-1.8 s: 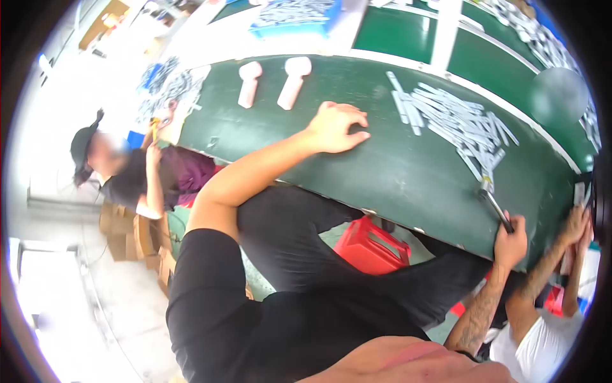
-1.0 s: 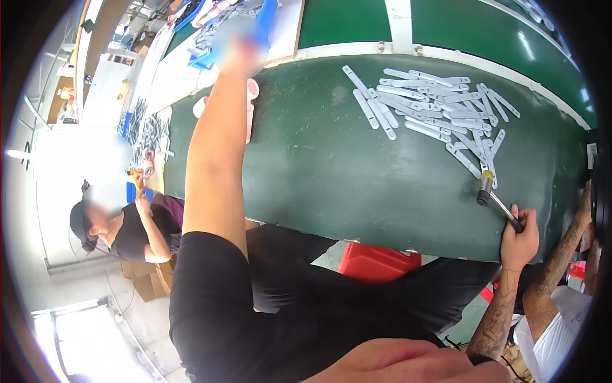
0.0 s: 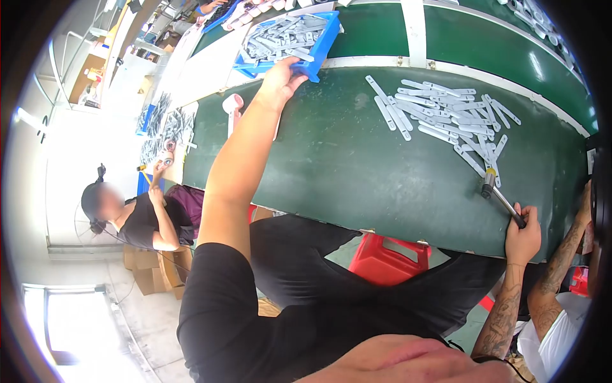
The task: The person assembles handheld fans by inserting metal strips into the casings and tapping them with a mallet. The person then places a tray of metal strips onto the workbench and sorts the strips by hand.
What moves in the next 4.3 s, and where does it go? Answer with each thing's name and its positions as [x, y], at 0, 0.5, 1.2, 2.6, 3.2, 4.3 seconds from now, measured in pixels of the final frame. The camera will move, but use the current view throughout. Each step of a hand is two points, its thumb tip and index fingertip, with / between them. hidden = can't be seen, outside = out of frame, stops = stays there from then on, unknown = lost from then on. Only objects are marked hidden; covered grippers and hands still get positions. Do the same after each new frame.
blue tray of metal strips: [287, 44] [311, 40] [341, 42] [350, 43] stops
handful of gray metal strips: hidden hidden hidden hidden [347, 35] [306, 14]
left hand: [297, 58]/[298, 58] [334, 42]/[335, 42] [385, 49]/[379, 56] [383, 49]/[380, 31] [366, 41]/[355, 20] [320, 15]/[307, 12]

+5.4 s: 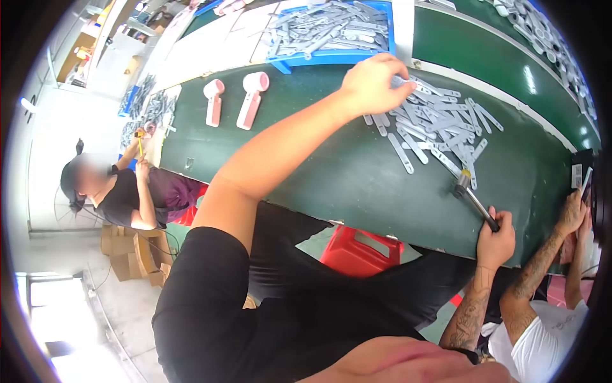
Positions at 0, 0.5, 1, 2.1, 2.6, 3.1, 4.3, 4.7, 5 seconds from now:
handful of gray metal strips: [402, 83] [411, 96] [411, 96] hidden hidden hidden hidden hidden hidden
handful of gray metal strips: hidden [329, 20] [325, 19] [409, 100] [411, 96] [411, 96] hidden hidden hidden
small bunch of gray metal strips: hidden hidden hidden hidden [253, 37] [268, 40] hidden [216, 94] hidden
left hand: [413, 89]/[401, 80] [349, 33]/[333, 7] [327, 17]/[321, 9] [421, 103]/[416, 80] [262, 58]/[255, 45] [273, 58]/[273, 55] [287, 101]/[285, 99] [223, 92]/[226, 92] [239, 31]/[241, 29]

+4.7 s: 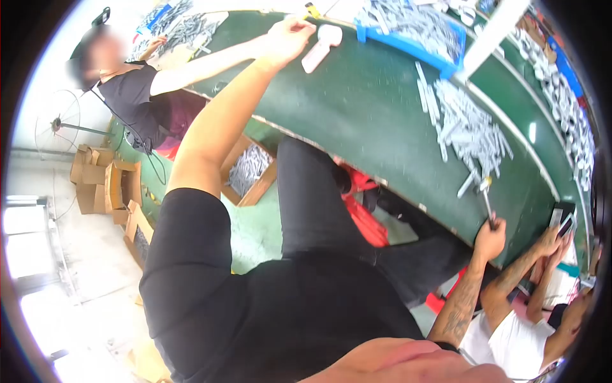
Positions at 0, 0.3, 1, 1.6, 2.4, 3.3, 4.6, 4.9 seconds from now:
mallet with yellow and black head: [488, 202] [487, 207] [486, 227] [486, 214] [486, 214] [481, 205] stops
small bunch of gray metal strips: [302, 26] hidden hidden outside [319, 5] [457, 114] stops
left hand: [312, 27]/[311, 29] outside outside outside outside [472, 119]/[470, 111] [405, 22]/[392, 13] [408, 18]/[388, 15]

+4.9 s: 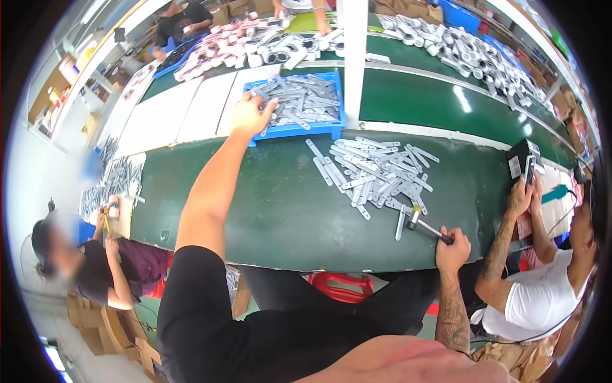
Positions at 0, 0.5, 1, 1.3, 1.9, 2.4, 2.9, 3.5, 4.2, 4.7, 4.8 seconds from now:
mallet with yellow and black head: [427, 227] [427, 228] [427, 228] [426, 227] [426, 227] [425, 227] [428, 229] [444, 225] [446, 211] [441, 202] [443, 197]
few gray metal strips: [262, 101] [257, 87] [244, 76] [248, 68] [371, 155] [385, 163] hidden hidden hidden hidden hidden
left hand: [277, 102]/[261, 108] [263, 82]/[253, 92] [250, 72]/[247, 88] [253, 61]/[249, 74] [386, 161]/[367, 162] [395, 174]/[394, 157] [391, 216]/[398, 211] [382, 205]/[384, 199] [384, 199]/[383, 197] stops
right hand: [444, 229]/[449, 239] [443, 228]/[450, 239] [443, 229]/[450, 239] [443, 228]/[450, 239] [442, 228]/[450, 238] [442, 228]/[449, 238] [442, 228]/[449, 239] [449, 213]/[456, 219] [460, 194]/[475, 187] [456, 194]/[469, 192] [457, 195]/[470, 192]

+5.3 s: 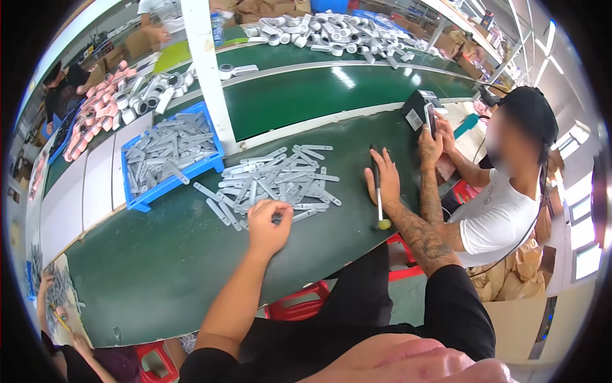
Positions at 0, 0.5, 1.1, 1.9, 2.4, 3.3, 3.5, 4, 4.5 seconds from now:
mallet with yellow and black head: [380, 203] [384, 197] [375, 182] [370, 182] [369, 182] [369, 182] [371, 184] stops
left hand: [287, 210]/[284, 211] [290, 212]/[287, 211] [328, 234]/[327, 233] [383, 281]/[402, 266] [383, 278]/[401, 262] [384, 274]/[395, 259] [386, 277]/[396, 262] [382, 273]/[392, 255] [385, 252]/[385, 245]
right hand: [367, 169]/[373, 151] [366, 169]/[369, 155] [375, 153]/[381, 147] [371, 154]/[379, 147] stops

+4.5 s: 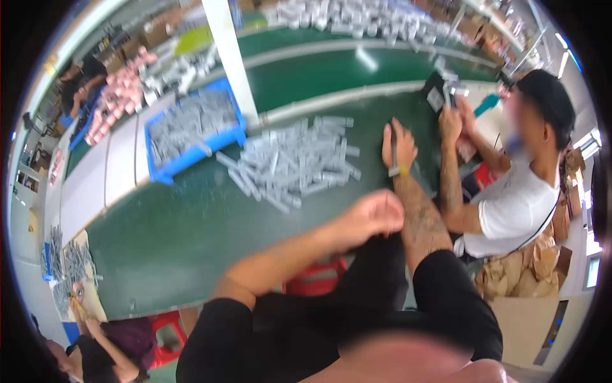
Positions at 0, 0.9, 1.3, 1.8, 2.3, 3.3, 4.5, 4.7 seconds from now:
left hand: [401, 221]/[401, 214] [169, 237]/[246, 189] [194, 191]/[297, 134] [397, 285]/[416, 235] [396, 280]/[417, 244] [397, 280]/[415, 244] [375, 313]/[373, 308] [383, 300]/[381, 296]

